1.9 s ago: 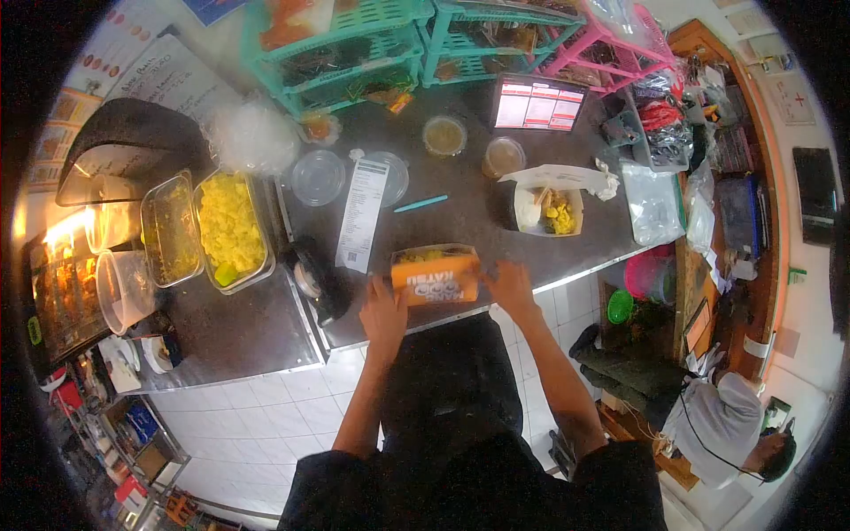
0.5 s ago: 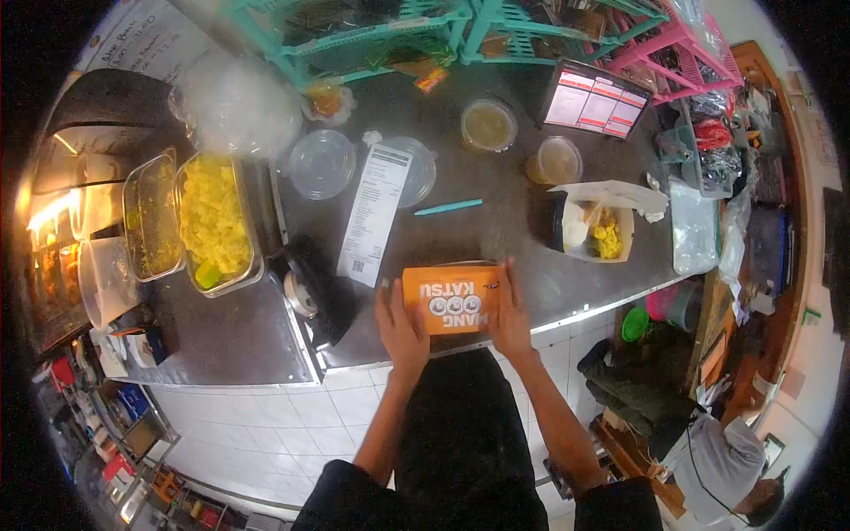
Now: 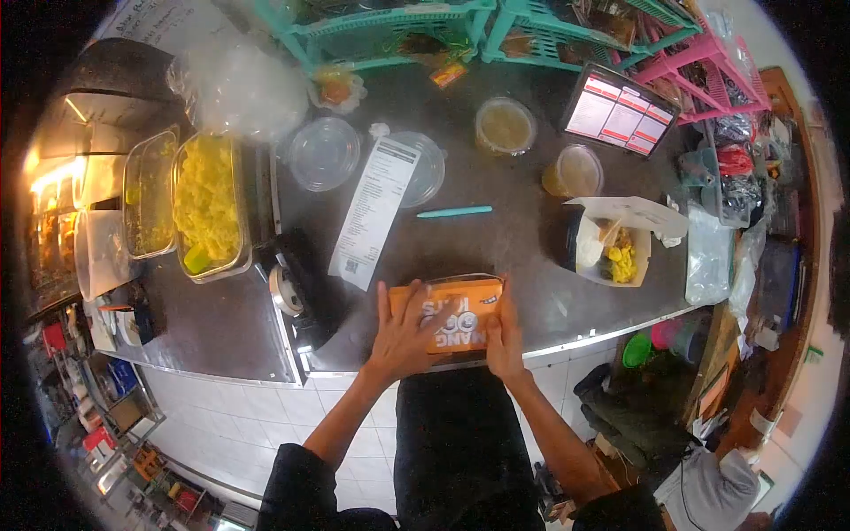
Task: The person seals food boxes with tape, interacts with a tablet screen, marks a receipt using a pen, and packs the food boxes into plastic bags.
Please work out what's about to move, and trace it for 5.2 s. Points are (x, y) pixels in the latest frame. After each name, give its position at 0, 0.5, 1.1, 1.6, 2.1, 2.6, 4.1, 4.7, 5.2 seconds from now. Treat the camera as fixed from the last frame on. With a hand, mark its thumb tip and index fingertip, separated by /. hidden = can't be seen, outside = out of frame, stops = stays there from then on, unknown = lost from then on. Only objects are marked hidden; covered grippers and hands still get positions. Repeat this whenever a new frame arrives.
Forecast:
large orange Mang Katsu food box: (449, 316) (443, 319) (373, 359) (377, 362) (372, 353) (368, 358) (447, 268) (469, 289) (469, 289)
small orange Mang Katsu food box: (611, 250) (611, 250) (611, 250) (611, 250) (611, 250) (611, 250) (589, 248) (571, 270) (570, 303)
black tape dispenser: (297, 289) (297, 289) (286, 286) (290, 271) (301, 265) stops
left hand: (451, 355)/(456, 302) (447, 351)/(450, 295) (380, 384)/(366, 337) (380, 386)/(374, 337) (386, 378)/(365, 324) (397, 377)/(372, 332) (458, 288)/(419, 247) (540, 292)/(532, 278) (548, 342)/(535, 305)
right hand: (492, 321)/(510, 280) (485, 313)/(491, 281) (291, 343)/(303, 322) (311, 331)/(319, 306) (326, 288)/(337, 285) (365, 316)/(371, 311) (629, 287)/(630, 281) (641, 311)/(673, 266) (639, 278)/(644, 264)

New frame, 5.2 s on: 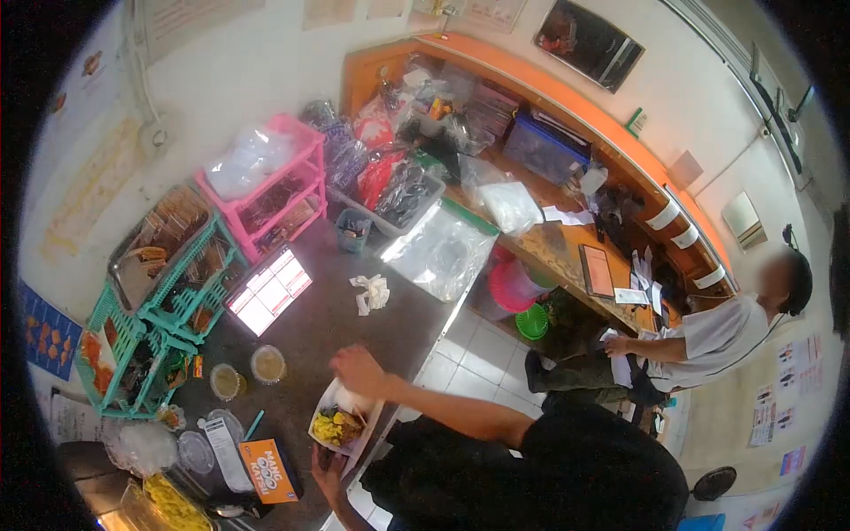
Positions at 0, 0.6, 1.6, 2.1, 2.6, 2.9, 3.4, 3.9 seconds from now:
left hand: (337, 454)/(321, 442) (339, 449)/(316, 431) (345, 453)/(335, 444) (358, 440)/(352, 434) (360, 461)/(350, 459) (355, 462)/(346, 465) (327, 439)/(316, 450) (329, 446)/(310, 440)
right hand: (338, 377)/(336, 365) (363, 394)/(354, 381) (364, 383)/(359, 373) (383, 423)/(378, 429) (389, 418)/(384, 411) (391, 410)/(384, 409) (359, 394)/(361, 381) (362, 399)/(350, 383)

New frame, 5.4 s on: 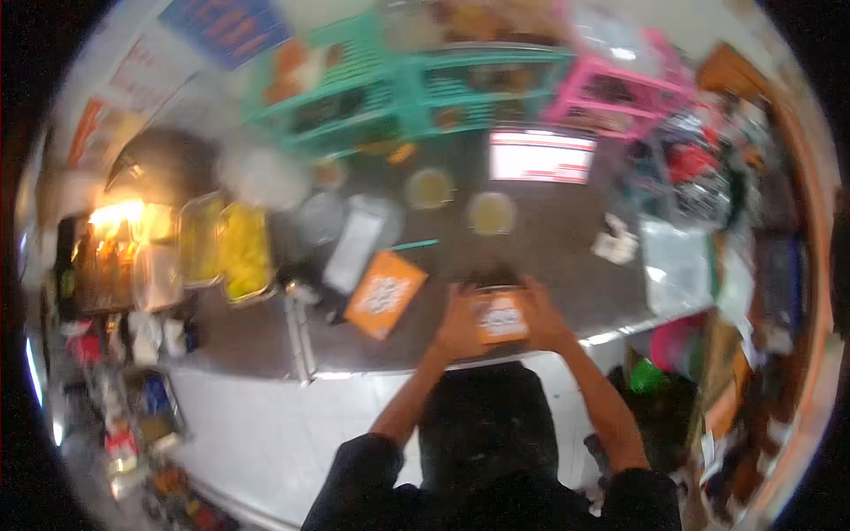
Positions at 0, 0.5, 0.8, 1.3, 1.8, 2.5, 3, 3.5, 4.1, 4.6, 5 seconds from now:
small orange Mang Katsu food box: (498, 316) (466, 330) (458, 332) (462, 331) (465, 330) (472, 326) (475, 325) (474, 331) (480, 336) (475, 330) (467, 332)
left hand: (493, 344)/(494, 296) (464, 357)/(456, 308) (453, 348)/(451, 307) (457, 353)/(454, 307) (459, 354)/(455, 308) (468, 349)/(456, 308) (480, 355)/(465, 308) (480, 355)/(468, 314) (476, 358)/(467, 312) (478, 355)/(468, 310) (426, 317)/(398, 271)
right hand: (520, 328)/(518, 291) (320, 309)/(326, 300) (316, 304)/(324, 306) (331, 322)/(338, 321) (341, 318)/(346, 317) (408, 338)/(409, 332) (489, 317)/(488, 314) (473, 307)/(482, 295) (469, 304)/(480, 293) (477, 316)/(493, 295) (481, 337)/(494, 302)

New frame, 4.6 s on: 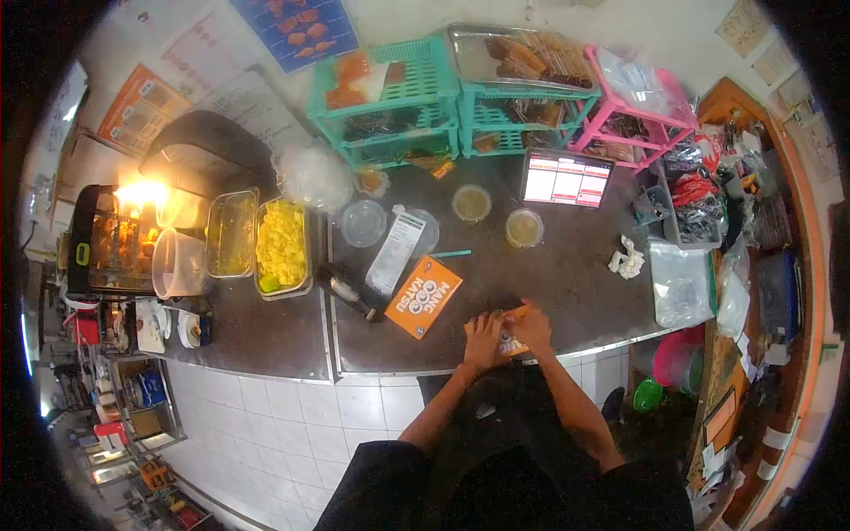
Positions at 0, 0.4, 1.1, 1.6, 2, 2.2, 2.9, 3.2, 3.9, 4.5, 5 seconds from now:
large orange Mang Katsu food box: (424, 296) (423, 295) (448, 298) (445, 302) (449, 307) (457, 317) stops
small orange Mang Katsu food box: (509, 332) (504, 331) (523, 315) (527, 310) (530, 305) (528, 308) (457, 307) hidden hidden hidden hidden
long paper receipt: (394, 254) (394, 254) (394, 254) (397, 261) (414, 288) (427, 305) (442, 296) (444, 288) stops
short paper receipt: hidden hidden hidden hidden hidden hidden (180, 311) (180, 311) (169, 336) (167, 344) (197, 355)
open food box with rice and katsu: (191, 329) (191, 329) (191, 329) (191, 329) (191, 329) (191, 329) (191, 329) (191, 329) (192, 324) (195, 325) (241, 335)
left hand: (508, 356)/(502, 314) (466, 318)/(445, 273) (456, 310)/(438, 273) (385, 272)/(388, 256) (409, 308)/(401, 281) (422, 315)/(410, 291) (413, 315)/(410, 295) (219, 349)/(221, 349) (166, 341)/(163, 338) (161, 353)/(155, 346) (184, 351)/(184, 343)
right hand: (509, 320)/(523, 302) (515, 337)/(527, 306) (528, 336)/(516, 300) (528, 340)/(510, 299) (460, 343)/(444, 289) (522, 342)/(506, 295) (451, 312)/(439, 281) (319, 325)/(319, 307) (198, 332)/(205, 324) (200, 329)/(206, 321) (253, 342)/(264, 338)

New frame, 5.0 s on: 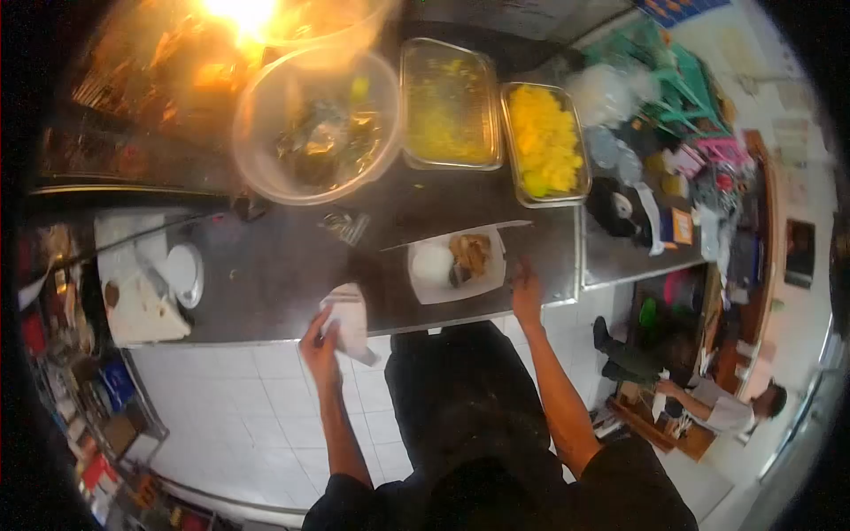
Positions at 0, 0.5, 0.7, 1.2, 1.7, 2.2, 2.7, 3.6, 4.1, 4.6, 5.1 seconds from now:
short paper receipt: (348, 321) (409, 251) (409, 262) (409, 262) (409, 262) (409, 262) (399, 239) (639, 281) (605, 255) (599, 256) (598, 257)
open food box with rice and katsu: (456, 263) (520, 255) (511, 258) (514, 264) (533, 271) (531, 276) (521, 271) stops
teal pen: hidden hidden hidden hidden hidden hidden hidden (649, 184) (671, 259) (647, 251) (639, 262)
left hand: (338, 323)/(330, 304) (435, 270)/(423, 259) (465, 289)/(459, 284) (499, 296)/(481, 290) (526, 325)/(514, 309) (538, 343)/(530, 326) (399, 264)/(386, 257) (645, 294)/(640, 279) (607, 264)/(605, 244) (606, 266)/(597, 243) (606, 272)/(600, 245)
right hand: (516, 269)/(520, 260) (562, 260)/(564, 253) (556, 282)/(556, 275) (582, 260)/(581, 231) (603, 290)/(598, 270) (587, 312)/(577, 303) (642, 284)/(639, 281) (665, 191)/(665, 188) (678, 263)/(677, 255) (657, 249)/(654, 247) (638, 254)/(644, 252)

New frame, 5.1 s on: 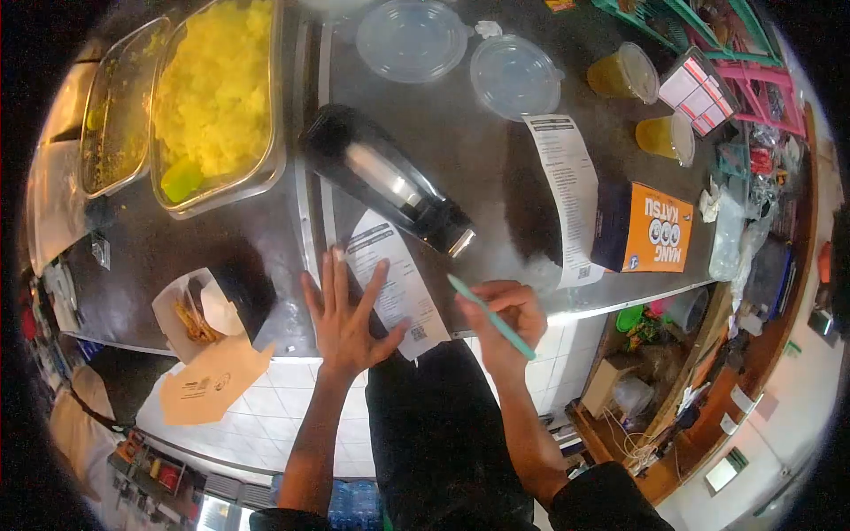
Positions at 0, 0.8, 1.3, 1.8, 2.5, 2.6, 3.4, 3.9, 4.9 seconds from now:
short paper receipt: (396, 285) (398, 284) (398, 287) (399, 283) (394, 268) (388, 278) stops
open food box with rice and katsu: (203, 313) (203, 313) (203, 313) (203, 313) (203, 313) (196, 323) (232, 306) (252, 290) (251, 282)
teal pen: (491, 317) (444, 341) (444, 325) (527, 211) stops
left hand: (404, 322)/(381, 266) (402, 331)/(382, 267) (400, 331)/(379, 264) (400, 324)/(372, 265) (237, 440)/(209, 420) (181, 436)/(152, 397) (194, 406)/(206, 387) (180, 330)/(178, 316) (170, 313)/(175, 313)
right hand: (469, 304)/(495, 300) (407, 313)/(422, 320) (401, 306)/(416, 312) (449, 332)/(438, 304) (372, 377)/(364, 338) (248, 460)/(226, 401) (239, 421)/(243, 395) (264, 329)/(278, 320) (266, 298)/(283, 286)

